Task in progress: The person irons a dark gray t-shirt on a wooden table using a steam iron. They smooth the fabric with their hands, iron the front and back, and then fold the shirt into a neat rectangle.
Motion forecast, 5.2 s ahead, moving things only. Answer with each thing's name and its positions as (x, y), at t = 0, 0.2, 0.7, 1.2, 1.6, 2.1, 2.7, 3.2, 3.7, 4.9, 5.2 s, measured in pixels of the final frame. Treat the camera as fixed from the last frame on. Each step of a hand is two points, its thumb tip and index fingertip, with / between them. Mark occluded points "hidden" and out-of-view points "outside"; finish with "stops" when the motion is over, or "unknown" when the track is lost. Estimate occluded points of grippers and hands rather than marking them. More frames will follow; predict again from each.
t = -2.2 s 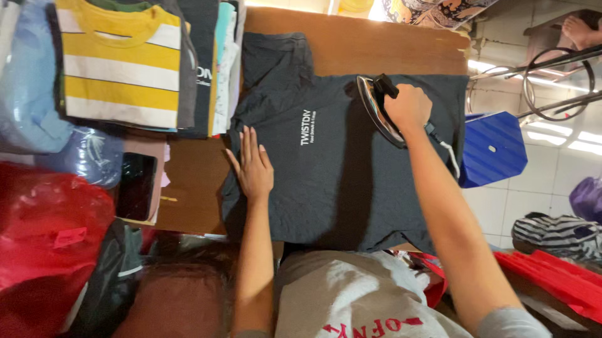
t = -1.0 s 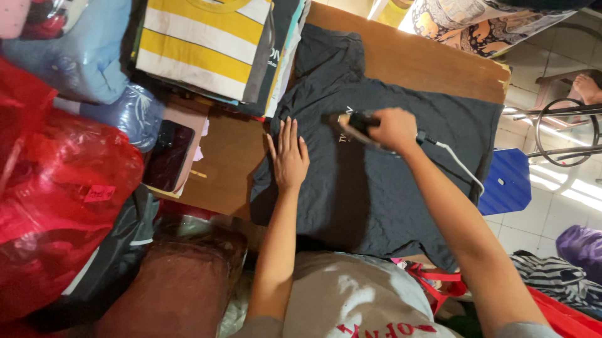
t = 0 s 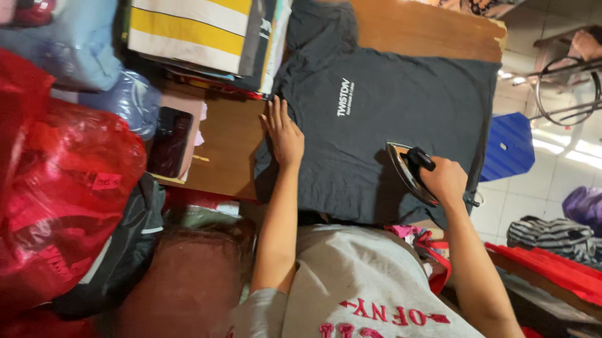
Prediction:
steam iron with black handle: (418, 173) (404, 182) (442, 167) (455, 199) (418, 200) (373, 162) (329, 165) (310, 179) (306, 202) (333, 214) (394, 199)
left hand: (288, 120)/(282, 99) (290, 121)/(286, 102) (340, 170)/(328, 147) (338, 165)/(326, 143) (337, 165)/(325, 143) (321, 165)/(316, 146) (267, 184)/(261, 171) (249, 191)/(248, 176) (250, 188)/(251, 175) (309, 176)/(323, 165) (331, 152)/(324, 128)
right hand: (423, 164)/(425, 164) (408, 187)/(408, 173) (445, 166)/(444, 156) (453, 205)/(453, 196) (415, 208)/(409, 197) (374, 161)/(374, 154) (328, 169)/(328, 159) (310, 189)/(308, 177) (301, 214)/(300, 201) (322, 231)/(326, 219) (393, 206)/(396, 192)

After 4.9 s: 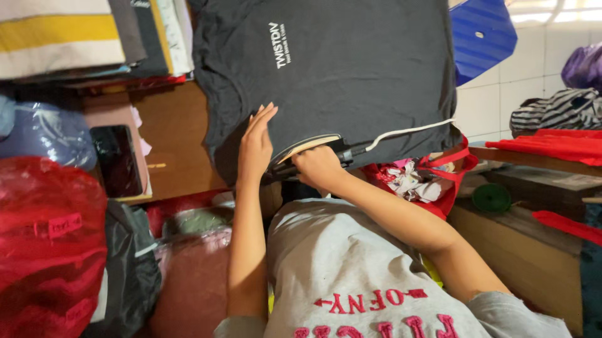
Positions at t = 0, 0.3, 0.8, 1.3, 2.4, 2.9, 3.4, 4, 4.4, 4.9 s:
steam iron with black handle: (307, 157) (365, 121) (352, 114) (417, 54) outside outside outside (305, 11) (287, 21) (285, 22)
left hand: (265, 124)/(275, 108) (282, 93)/(266, 70) (280, 92)/(262, 68) (278, 86)/(259, 61) (312, 28)/(295, 3) (311, 30)/(288, 4) (297, 35)/(271, 12) (265, 59)/(231, 55) (259, 53)/(233, 33) (215, 2)/outside
right hand: (301, 176)/(302, 164) (365, 129)/(364, 114) (352, 121)/(347, 111) (417, 43)/(418, 40) outside outside outside outside (286, 15)/(281, 6) (282, 14)/(282, 10)

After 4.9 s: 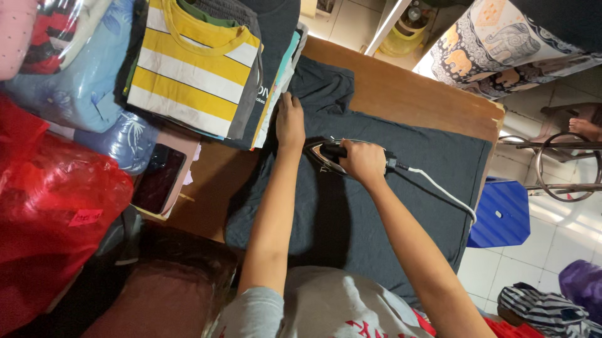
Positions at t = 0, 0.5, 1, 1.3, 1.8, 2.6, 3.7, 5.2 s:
steam iron with black handle: (340, 155) (340, 155) (328, 152) (329, 140) (329, 141) (327, 140) (358, 150) (464, 171)
left hand: (295, 109)/(294, 96) (294, 163)/(274, 146) (294, 169)/(275, 151) (298, 169)/(275, 152) (302, 160)/(286, 147) (292, 160)/(272, 143) (295, 174)/(287, 150) (294, 174)/(290, 151)
right hand: (342, 149)/(343, 145) (341, 146)/(345, 145) (329, 144)/(325, 135) (330, 132)/(334, 128) (331, 132)/(332, 125) (330, 131)/(332, 127) (365, 147)/(361, 137) (474, 162)/(479, 161)

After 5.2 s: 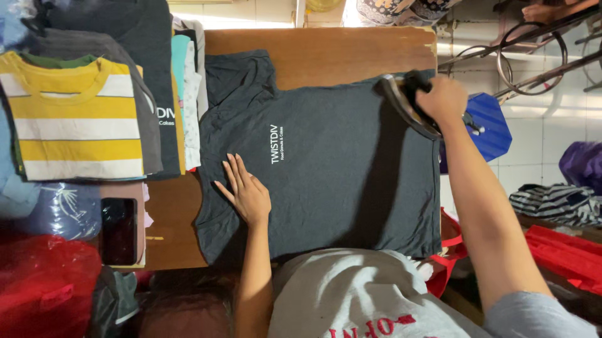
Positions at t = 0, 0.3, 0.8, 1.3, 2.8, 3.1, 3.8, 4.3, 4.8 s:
steam iron with black handle: (414, 105) (392, 143) (398, 128) (407, 151) (251, 175) (259, 178) (277, 217) (302, 231) (335, 223)
left hand: (250, 176)/(235, 156) (265, 173)/(256, 148) (315, 156)/(311, 135) (306, 154)/(297, 134) (238, 210)/(210, 200) (232, 214)/(208, 202) (220, 231)/(214, 212) (194, 237)/(176, 222) (274, 205)/(269, 182)
right hand: (419, 93)/(424, 89) (379, 152)/(389, 143) (394, 144)/(393, 123) (413, 153)/(410, 141) (250, 172)/(254, 166) (263, 177)/(262, 170) (279, 221)/(277, 210) (304, 236)/(303, 222) (340, 233)/(337, 219)

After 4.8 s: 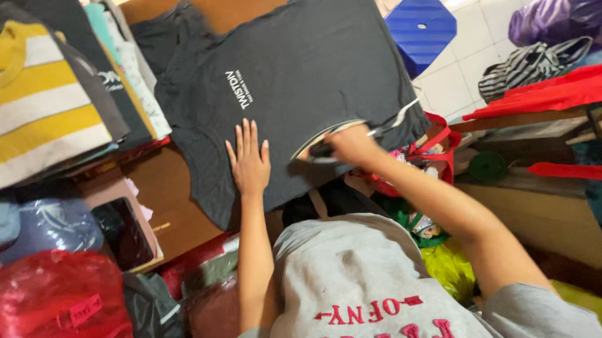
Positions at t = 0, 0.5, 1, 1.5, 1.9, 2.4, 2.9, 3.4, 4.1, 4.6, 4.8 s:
steam iron with black handle: (331, 144) (376, 130) (404, 77) (368, 76) (364, 45) outside (364, 62) (366, 9) (292, 36) (273, 25) (273, 34)
left hand: (265, 143)/(251, 123) (282, 138)/(271, 113) (310, 99)/(301, 81) (309, 97)/(300, 77) (310, 97)/(299, 75) (312, 95)/(303, 73) (310, 93)/(300, 72) (312, 94)/(302, 73) (310, 93)/(281, 77) stops
right hand: (339, 151)/(331, 140) (379, 141)/(368, 128) (408, 68)/(410, 66) (369, 72)/(365, 68) (365, 48)/(361, 42) outside (363, 55)/(362, 50) outside (289, 24)/(286, 22) (268, 15)/(265, 7) (270, 25)/(266, 20)

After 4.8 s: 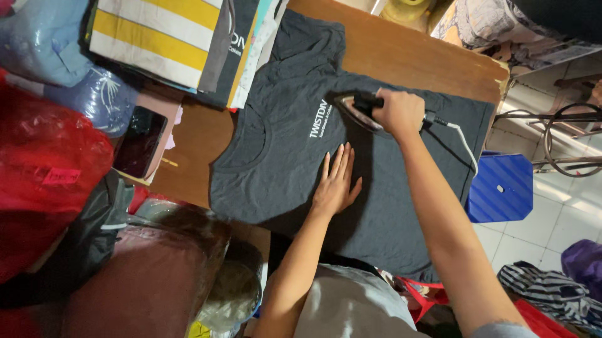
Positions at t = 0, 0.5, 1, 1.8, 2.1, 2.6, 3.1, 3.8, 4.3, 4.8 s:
steam iron with black handle: (374, 111) (372, 150) (315, 119) (311, 145) (288, 131) (289, 131) (314, 169) (278, 144) (423, 208) (353, 193)
left hand: (360, 180)/(350, 150) (334, 168)/(315, 148) (299, 167)/(281, 145) (284, 162)/(265, 142) (279, 159)/(258, 142) (274, 157)/(253, 140) (267, 159)/(245, 143) (274, 162)/(256, 145) (295, 169)/(284, 146) (291, 162)/(283, 141)
right hand: (379, 104)/(380, 96) (380, 147)/(376, 136) (320, 111)/(323, 106) (314, 142)/(317, 133) (275, 131)/(292, 125) (290, 128)/(292, 111) (314, 166)/(318, 159) (278, 143)/(282, 131) (431, 202)/(434, 194) (348, 203)/(354, 198)

